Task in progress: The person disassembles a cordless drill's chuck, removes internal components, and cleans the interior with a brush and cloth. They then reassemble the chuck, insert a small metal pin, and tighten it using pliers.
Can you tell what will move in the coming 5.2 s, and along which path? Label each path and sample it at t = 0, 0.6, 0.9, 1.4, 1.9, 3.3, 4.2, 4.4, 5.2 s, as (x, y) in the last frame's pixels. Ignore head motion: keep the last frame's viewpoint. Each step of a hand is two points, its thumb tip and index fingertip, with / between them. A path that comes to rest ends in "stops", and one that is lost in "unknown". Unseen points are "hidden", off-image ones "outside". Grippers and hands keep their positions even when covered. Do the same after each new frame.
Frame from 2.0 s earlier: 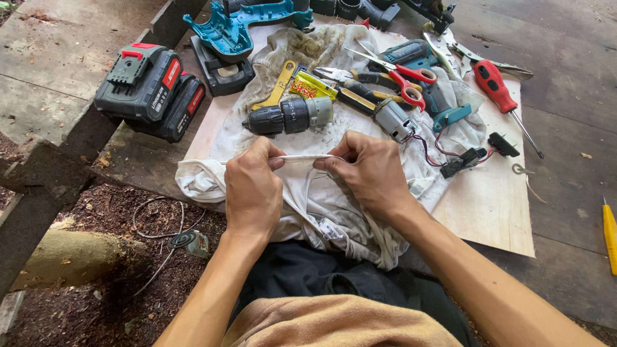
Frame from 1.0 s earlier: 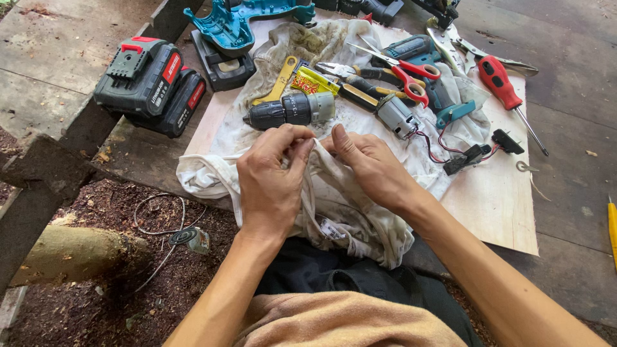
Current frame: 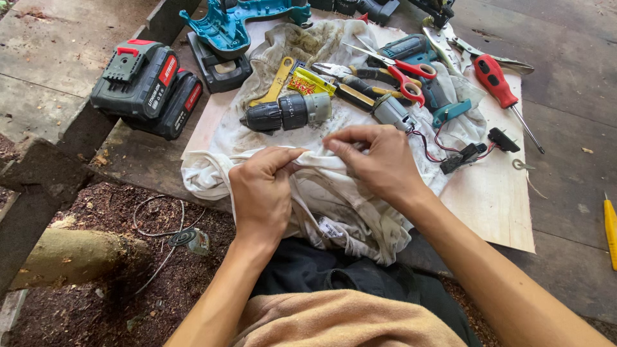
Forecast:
black and grey drill chuck with gearbox: (287, 112) (287, 112) (287, 112) (287, 112) (293, 111) (307, 105) (311, 109) (312, 114) (308, 124)
stained white cloth: (320, 172) (316, 174) (317, 175) (320, 170) (337, 167) stops
left hand: (291, 157)/(303, 145) (298, 163)/(307, 155) (306, 158)/(304, 159) (283, 156)/(302, 133) (288, 127)/(291, 83) (316, 90)/(322, 96) (303, 89)/(319, 87) (301, 95)/(320, 94) (284, 108)/(327, 104)
right hand: (335, 150)/(333, 145) (321, 157)/(315, 151) (323, 158)/(306, 146) (332, 146)/(325, 141) (337, 92)/(340, 97) (335, 110)/(340, 104) (344, 82)/(342, 84) (343, 83)/(340, 91) (330, 86)/(332, 93)

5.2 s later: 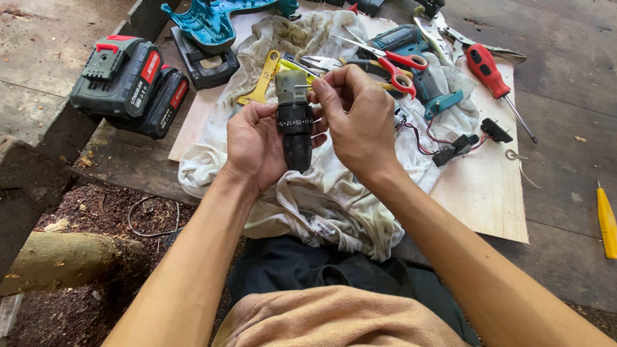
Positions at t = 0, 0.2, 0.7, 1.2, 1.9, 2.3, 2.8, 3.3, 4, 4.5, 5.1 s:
black and grey drill chuck with gearbox: (295, 120) (292, 120) (295, 122) (294, 120) (290, 120) (300, 118) (306, 118) stops
small metal pin: (303, 86) (300, 90) (301, 91) (305, 85) (297, 89) (311, 87) (318, 85) (320, 91) (326, 92) (323, 93) (320, 93)
left hand: (270, 103)/(314, 99) (267, 104)/(312, 100) (271, 105)/(315, 101) (270, 101)/(313, 100) (268, 95)/(310, 99) (280, 96)/(315, 97) (290, 95)/(307, 94) (295, 99)/(306, 98) (310, 105)/(301, 103) (311, 105)/(301, 102) (305, 103)/(301, 102)
right hand: (316, 80)/(318, 88) (312, 85)/(318, 91) (311, 86)/(317, 92) (317, 82)/(319, 84) (308, 84)/(313, 84) (323, 79)/(322, 83) (333, 81)/(325, 88) (333, 86)/(330, 92) (338, 92)/(334, 91) (334, 99)/(330, 92) (332, 94)/(325, 96)

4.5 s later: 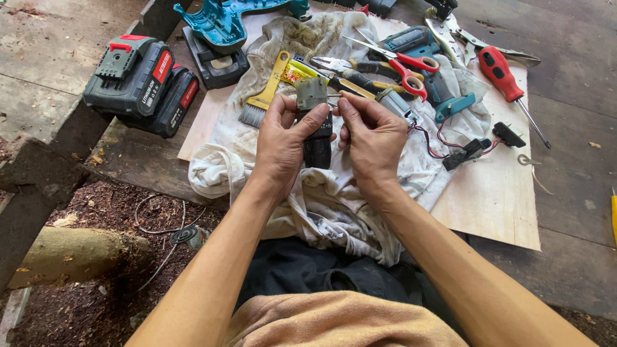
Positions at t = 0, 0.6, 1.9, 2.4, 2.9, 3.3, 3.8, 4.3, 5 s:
left hand: (321, 107)/(310, 105) (315, 106)/(310, 104) (289, 103)/(307, 102) (299, 103)/(301, 98) (304, 107)/(301, 98) (305, 106)/(297, 99) (307, 108)/(293, 101) (305, 110)/(295, 101) (300, 108)/(299, 98)
right hand: (343, 102)/(340, 95) (341, 97)/(334, 98) (342, 99)/(337, 101) (340, 99)/(336, 103) (334, 98)/(333, 101) (327, 99)/(326, 101) (326, 95)/(325, 96) (323, 104)/(321, 100) (322, 102)/(317, 99)

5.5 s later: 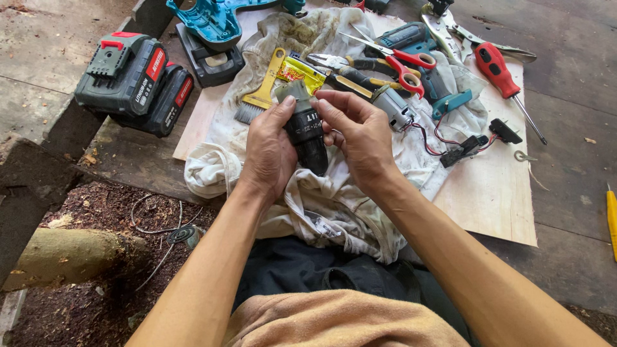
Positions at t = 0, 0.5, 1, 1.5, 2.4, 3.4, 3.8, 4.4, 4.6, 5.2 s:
black and grey drill chuck with gearbox: (304, 126) (282, 127) (279, 128) (269, 131) (269, 113) (296, 101) (294, 114) stops
red-handled scissors: (396, 58) (396, 58) (396, 58) (396, 58) (396, 58) (396, 58) (396, 58) (396, 58) (396, 58) (409, 59)
left hand: (288, 97)/(309, 98) (264, 94)/(302, 96) (263, 92)/(309, 99) (251, 96)/(291, 100) (253, 76)/(292, 72) (277, 66)/(293, 66) (287, 83)/(290, 84) (279, 88)/(284, 82) (282, 88)/(285, 83) (273, 95)/(277, 86)
right hand: (323, 105)/(316, 95) (336, 102)/(324, 105) (330, 108)/(320, 109) (330, 111)/(320, 112) (330, 114)/(321, 115) (334, 104)/(329, 110) (354, 85)/(355, 74) (362, 82)/(367, 59) (370, 76)/(365, 61) (356, 76)/(370, 67)

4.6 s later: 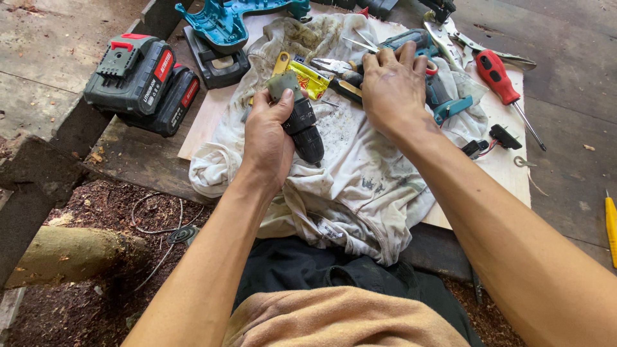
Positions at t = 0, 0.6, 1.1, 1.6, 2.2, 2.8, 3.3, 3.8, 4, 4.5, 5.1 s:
black and grey drill chuck with gearbox: (299, 116) (294, 116) (280, 102) (264, 84) (267, 84) (258, 85) (253, 83) (261, 85) (273, 87) (278, 87) (273, 89)
pliers with yellow and grey handles: (355, 70) (364, 72) (333, 109) (337, 133) (341, 133) (335, 141) (337, 128) (330, 126) (382, 159) stops
small metal pin: hidden hidden hidden hidden hidden (275, 73) (276, 70) (277, 67) (294, 74) (299, 77) (291, 80)
red-handled scissors: (397, 58) (413, 63) (401, 76) stops
left hand: (287, 90)/(290, 85) (278, 97)/(282, 88) (277, 82)/(261, 71) (276, 73)/(252, 44) (273, 86)/(262, 49) (263, 82)/(247, 49) (270, 72)/(243, 47) (247, 57)/(256, 50) (267, 69)/(271, 53) (283, 75)/(278, 47) (278, 81)/(268, 42)
right hand: (373, 79)/(368, 65) (359, 79)/(374, 71) (326, 125)/(325, 124) (339, 157)/(319, 137) (332, 146)/(331, 145) (331, 150)/(329, 155) (335, 145)/(328, 140) (322, 146)/(339, 123) (320, 90)/(314, 96) (311, 80)/(304, 79) (296, 84)/(293, 89)

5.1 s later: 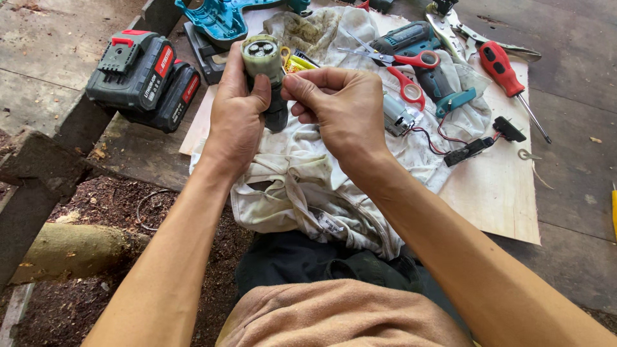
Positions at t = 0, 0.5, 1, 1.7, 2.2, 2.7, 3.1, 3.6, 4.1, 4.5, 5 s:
black and grey drill chuck with gearbox: (267, 82) (273, 80) (276, 82) (273, 83) (265, 82) (269, 84) (274, 87) (277, 86) (287, 82) (292, 75) (287, 77)
small metal pin: (284, 71) hidden hidden hidden hidden hidden hidden hidden hidden (315, 67) (314, 65)
left hand: (272, 74)/(261, 35) (277, 73)/(275, 44) (284, 79)/(282, 50) (289, 77)/(286, 52) (230, 49)/(261, 43) (222, 48)/(274, 31) (253, 70)/(280, 43) (255, 73)/(278, 50) (274, 67)/(266, 52) (313, 81)/(272, 52) (305, 75)/(265, 50)
right hand: (289, 76)/(286, 81) (287, 75)/(287, 77) (300, 76)/(297, 78) (293, 82)/(292, 83) (277, 106)/(290, 85) (264, 115)/(299, 75) (263, 115)/(297, 82) (272, 111)/(303, 82) (304, 82)/(310, 80) (319, 72)/(322, 74) (317, 77)/(320, 83)

